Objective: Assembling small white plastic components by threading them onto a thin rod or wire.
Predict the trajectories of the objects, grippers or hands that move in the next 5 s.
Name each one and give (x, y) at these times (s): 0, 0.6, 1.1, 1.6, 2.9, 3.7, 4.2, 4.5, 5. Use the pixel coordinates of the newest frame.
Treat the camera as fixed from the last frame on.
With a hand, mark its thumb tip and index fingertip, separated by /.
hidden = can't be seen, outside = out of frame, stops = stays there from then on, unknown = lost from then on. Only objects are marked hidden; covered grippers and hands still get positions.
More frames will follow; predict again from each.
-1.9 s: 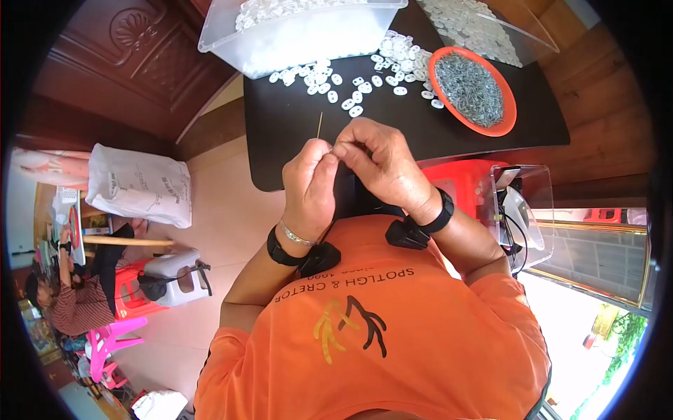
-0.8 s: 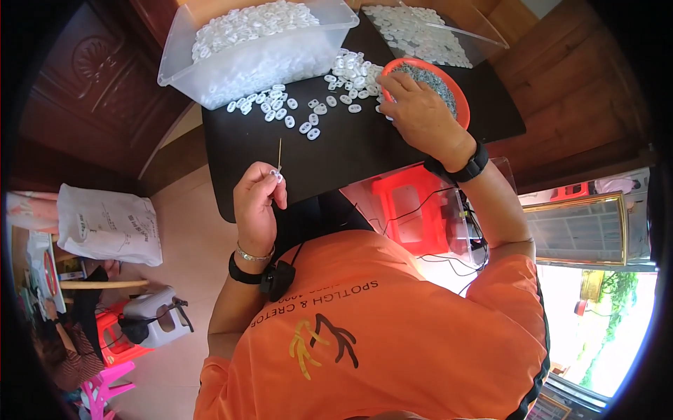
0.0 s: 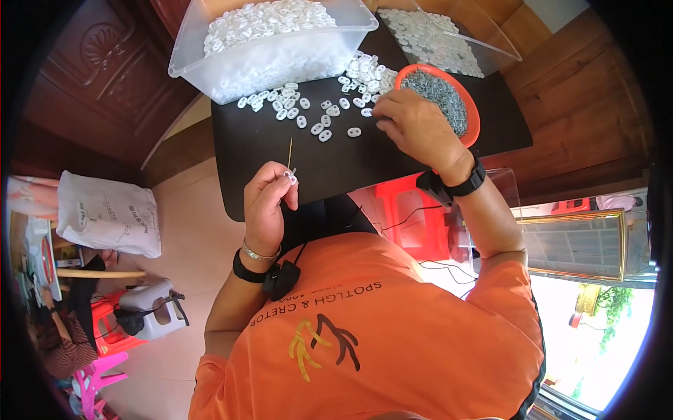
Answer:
white oval two-hole plastic piece: (290, 177) (294, 178) (294, 177) (291, 173) (301, 183) (300, 185) (300, 180) (303, 181) (308, 186)
white oval two-hole plastic piece: (354, 132) (353, 135) (335, 139) (296, 166) (309, 165) (308, 169) (303, 173) (305, 173) (308, 178)
left hand: (284, 177)/(292, 185) (289, 177)/(295, 187) (288, 177)/(295, 184) (284, 173)/(294, 178) (297, 182)/(297, 192) stops
right hand: (385, 125)/(380, 112) (354, 137)/(355, 130) (337, 142)/(330, 132) (308, 162)/(301, 159) (320, 163)/(313, 156) (317, 170)/(311, 163) (312, 181)/(304, 169) (308, 193)/(305, 169) (312, 196)/(311, 173)

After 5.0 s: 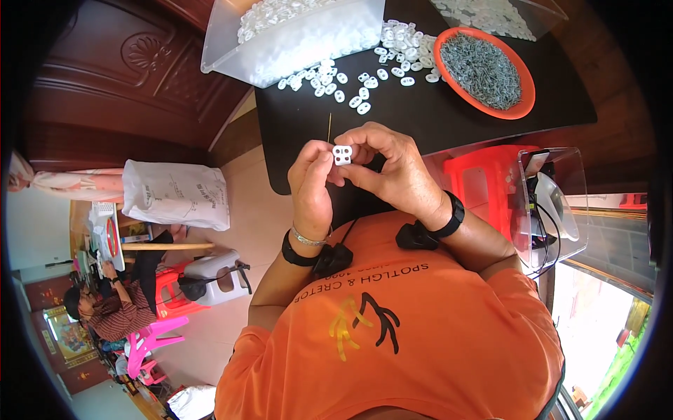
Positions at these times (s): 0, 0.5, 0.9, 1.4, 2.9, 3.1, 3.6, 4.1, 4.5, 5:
white oval two-hole plastic piece: (342, 160) (345, 170) (341, 181) (342, 177) (344, 179) (345, 181) (345, 181) (345, 182) (343, 183) hidden
white oval two-hole plastic piece: (342, 151) (344, 161) (338, 172) (339, 169) (343, 172) (344, 174) (345, 175) (345, 178) (343, 179) hidden
left hand: (327, 156)/(336, 158) (337, 177)/(331, 153) (331, 189)/(326, 162) (323, 176)/(329, 166) (325, 163)/(332, 184) (327, 164)/(333, 186) (330, 169)/(335, 189) (330, 173)/(333, 193) (325, 174)/(335, 190) (309, 170)/(325, 179)
right hand: (345, 169)/(341, 146) (349, 183)/(340, 150) (344, 199)/(330, 167) (345, 191)/(331, 164) (341, 192)/(336, 166) (342, 195)/(337, 169) (343, 197)/(339, 174) (341, 192)/(339, 174) (337, 194)/(340, 180) (436, 36)/(422, 9)

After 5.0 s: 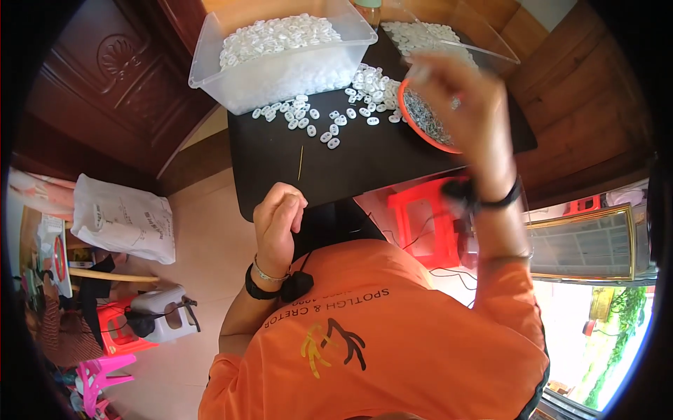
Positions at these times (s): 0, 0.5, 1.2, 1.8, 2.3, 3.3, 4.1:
white oval two-hole plastic piece: hidden hidden (353, 94) (346, 93) (333, 187) (315, 187) (314, 184)
left hand: (288, 196)/(301, 206) (308, 198)/(313, 211) (303, 200)/(307, 210) (302, 194)/(310, 206) (332, 191)/(329, 194) (311, 189)/(313, 195) (313, 186)/(314, 193)
right hand: (420, 85)/(413, 61) (378, 79)/(380, 77) (362, 89)/(355, 89) (350, 88)/(353, 87) (340, 188)/(343, 183) (365, 103)/(367, 104) (358, 90)/(352, 83)

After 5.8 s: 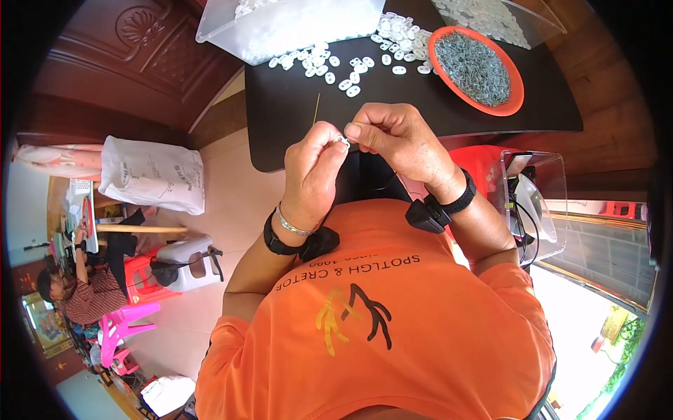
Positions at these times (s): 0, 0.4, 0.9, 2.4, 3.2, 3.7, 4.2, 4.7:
white oval two-hole plastic piece: (344, 142) (336, 137) (328, 131) (330, 131) (332, 132) (334, 136) stops
white oval two-hole plastic piece: (353, 91) (353, 91) (353, 91) (351, 98) (342, 114) (340, 119) (339, 122) (340, 125)
small metal spring: (346, 136) (339, 131) (331, 125) (333, 124) (335, 124) (337, 129) stops
left hand: (340, 145)/(338, 151) (345, 146)/(338, 153) (326, 133)/(328, 141) (323, 129)/(330, 134) (327, 131)/(332, 138) (332, 135)/(333, 145) stops
right hand: (348, 130)/(356, 142) (349, 137)/(359, 147) (368, 86)/(367, 87) (358, 93)/(349, 92) (355, 109)/(349, 109) (352, 119)/(346, 112) (351, 125)/(345, 116) (352, 128)/(346, 121)

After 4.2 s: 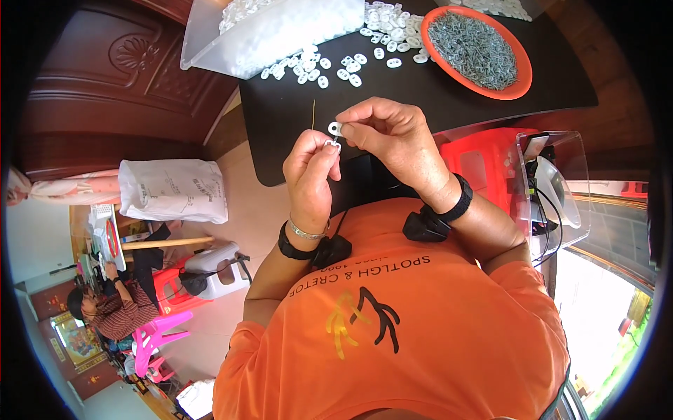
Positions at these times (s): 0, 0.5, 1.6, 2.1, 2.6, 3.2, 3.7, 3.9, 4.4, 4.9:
white oval two-hole plastic piece: (332, 145) (334, 145) (335, 141) (347, 145) (353, 148) (354, 162) (354, 160) (347, 160) outside hidden
white oval two-hole plastic piece: (335, 129) (337, 132) (338, 135) (347, 136) (353, 140) (354, 155) (353, 156) (348, 157) hidden hidden
left hand: (328, 146)/(334, 154) (329, 146)/(337, 155) (331, 145)/(339, 153) (333, 139)/(340, 146) (340, 137)/(347, 151) (338, 146)/(347, 166) (337, 151)/(347, 167) (330, 150)/(343, 165) (314, 150)/(330, 163) (310, 143)/(322, 156)
right hand: (347, 131)/(340, 123) (349, 135)/(342, 128) (346, 146)/(342, 135) (348, 157)/(347, 134) (351, 161)/(346, 134) (351, 175)/(347, 147) (349, 168)/(347, 153) (345, 168)/(344, 154) unknown

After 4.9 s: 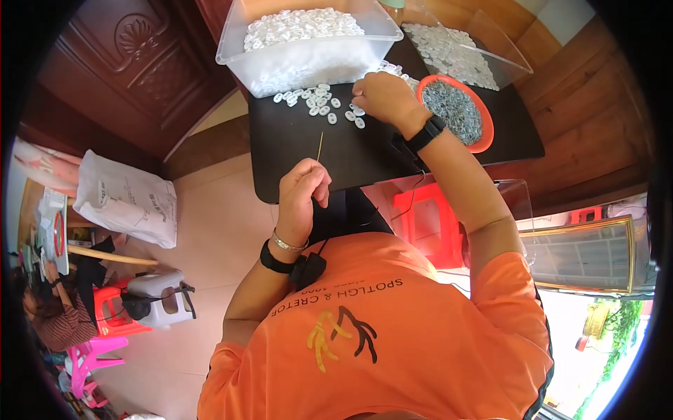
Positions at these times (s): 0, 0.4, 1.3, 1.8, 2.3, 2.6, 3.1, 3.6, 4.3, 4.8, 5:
white oval two-hole plastic piece: (353, 105) (353, 119) (353, 167) (355, 162) (350, 163) (352, 161) (359, 162) (359, 168) (352, 167) (331, 169) (303, 163)
small metal spring: hidden hidden hidden hidden hidden hidden (369, 156) (364, 164) (347, 164) (336, 165) (306, 158)
left hand: (318, 168)/(326, 182) (323, 169)/(330, 183) (345, 161)/(359, 167) (351, 161)/(355, 167) (345, 162)/(350, 166) (346, 159)/(350, 164) (358, 162)/(356, 168) (358, 170)/(356, 176) (356, 170)/(353, 179) (327, 172)/(327, 179) (300, 164)/(302, 174)
right hand: (360, 98)/(362, 99) (349, 97)/(351, 94) (359, 173)/(360, 164) (434, 128)/(437, 122) (449, 108)/(456, 111) (453, 101)/(458, 103) (376, 149)/(376, 159) (369, 157)/(369, 167) (359, 164)/(363, 171) (353, 152)/(348, 150) (347, 112)/(349, 107)

